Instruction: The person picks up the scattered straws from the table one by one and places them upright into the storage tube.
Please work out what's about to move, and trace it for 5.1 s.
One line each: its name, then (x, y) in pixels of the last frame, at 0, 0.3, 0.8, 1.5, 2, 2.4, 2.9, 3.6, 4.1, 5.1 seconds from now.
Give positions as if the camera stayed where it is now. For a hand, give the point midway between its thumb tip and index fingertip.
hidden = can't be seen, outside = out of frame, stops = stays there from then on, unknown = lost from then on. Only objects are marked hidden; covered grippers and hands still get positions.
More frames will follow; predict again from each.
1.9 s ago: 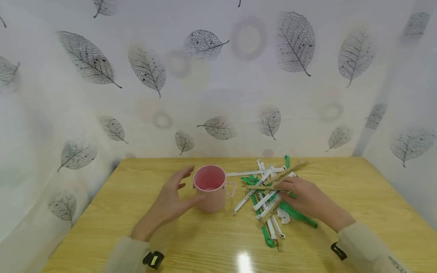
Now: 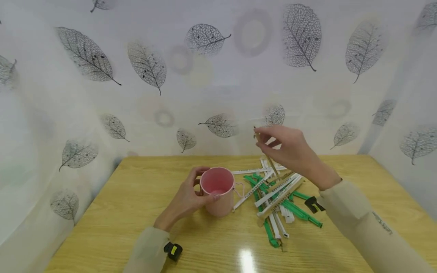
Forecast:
brown paper-wrapped straw: (268, 157) (251, 150) (231, 144) (233, 170) (233, 172) (228, 174) stops
brown paper-wrapped straw: (285, 178) (285, 178) (285, 178) hidden hidden hidden hidden (286, 177) (279, 157) (241, 149)
right hand: (257, 140) (248, 128) (232, 124) (231, 153) (233, 155) (247, 152) (270, 190) (271, 184) (272, 151) (250, 126)

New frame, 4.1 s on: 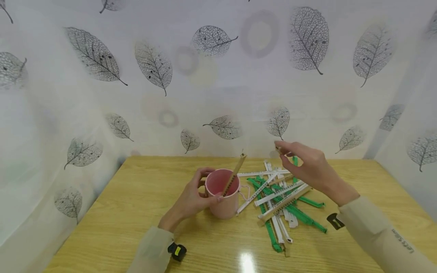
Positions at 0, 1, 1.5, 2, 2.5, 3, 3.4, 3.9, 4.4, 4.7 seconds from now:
brown paper-wrapped straw: (285, 160) (247, 151) (239, 165) (237, 175) stops
right hand: (278, 153) (256, 128) (239, 146) (239, 158) (249, 154) (262, 202) (267, 219) (265, 213) (265, 202) (264, 203)

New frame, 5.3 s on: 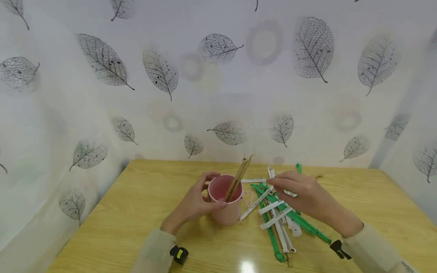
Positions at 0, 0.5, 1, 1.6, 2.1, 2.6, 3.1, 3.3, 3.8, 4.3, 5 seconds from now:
brown paper-wrapped straw: (280, 192) (270, 166) (247, 162) (242, 176) stops
white paper-wrapped straw: (279, 217) (279, 217) (279, 217) (279, 217) (279, 217) (279, 217) (279, 217) (288, 209) (287, 208) (291, 208) (288, 188)
right hand: (271, 187) (270, 148) (257, 141) (244, 162) (244, 169) (256, 173) (268, 219) (270, 224) (267, 225) (267, 218) (276, 180)

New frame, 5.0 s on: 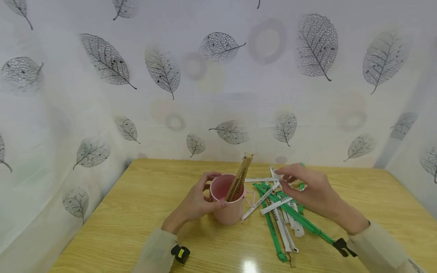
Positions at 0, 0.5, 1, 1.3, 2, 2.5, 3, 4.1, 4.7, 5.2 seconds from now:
pink cup: (227, 199) (227, 199) (228, 200) (227, 199) (227, 199) (227, 199) (220, 199) stops
white paper-wrapped straw: (290, 189) (279, 180) (258, 161) (240, 159) (238, 177) (239, 175) (212, 194) stops
white paper-wrapped straw: (262, 199) (262, 199) (262, 199) (262, 199) (262, 199) (262, 199) (262, 199) (263, 202) (269, 190) (274, 170)
left hand: (224, 189) (224, 189) (224, 189) (223, 189) (223, 188) (222, 188) (215, 189) stops
right hand: (278, 180) (274, 160) (265, 133) (244, 132) (239, 159) (241, 165) (250, 179) (251, 220) (262, 198) (274, 155)

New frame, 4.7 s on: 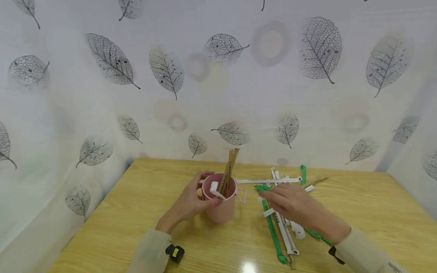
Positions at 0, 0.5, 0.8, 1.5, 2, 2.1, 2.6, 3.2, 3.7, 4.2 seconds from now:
white paper-wrapped straw: (272, 191) (277, 171) (268, 160) (244, 162) (238, 171) (239, 173) (238, 178) (235, 174) stops
white paper-wrapped straw: (281, 202) (281, 202) (281, 202) (281, 202) (281, 202) (281, 202) (281, 202) (281, 202) (281, 202) (290, 199)
right hand: (263, 199) (276, 156) (270, 139) (252, 138) (239, 156) (239, 159) (239, 166) (245, 165) (264, 204) (271, 213)

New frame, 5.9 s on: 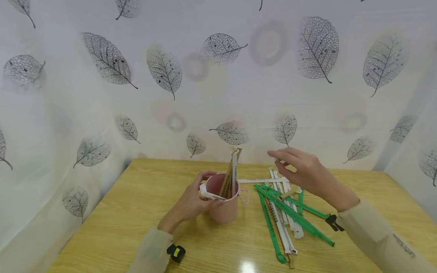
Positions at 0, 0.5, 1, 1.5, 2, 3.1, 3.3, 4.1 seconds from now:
white paper-wrapped straw: (284, 176) (272, 166) (255, 159) (241, 161) (236, 175) (219, 182) stops
brown paper-wrapped straw: (294, 192) (294, 192) (294, 192) (294, 192) (294, 192) (294, 192) (302, 187) (302, 190)
right hand: (272, 160) (267, 146) (257, 135) (247, 137) (236, 158) (274, 188) (282, 195) (282, 196)

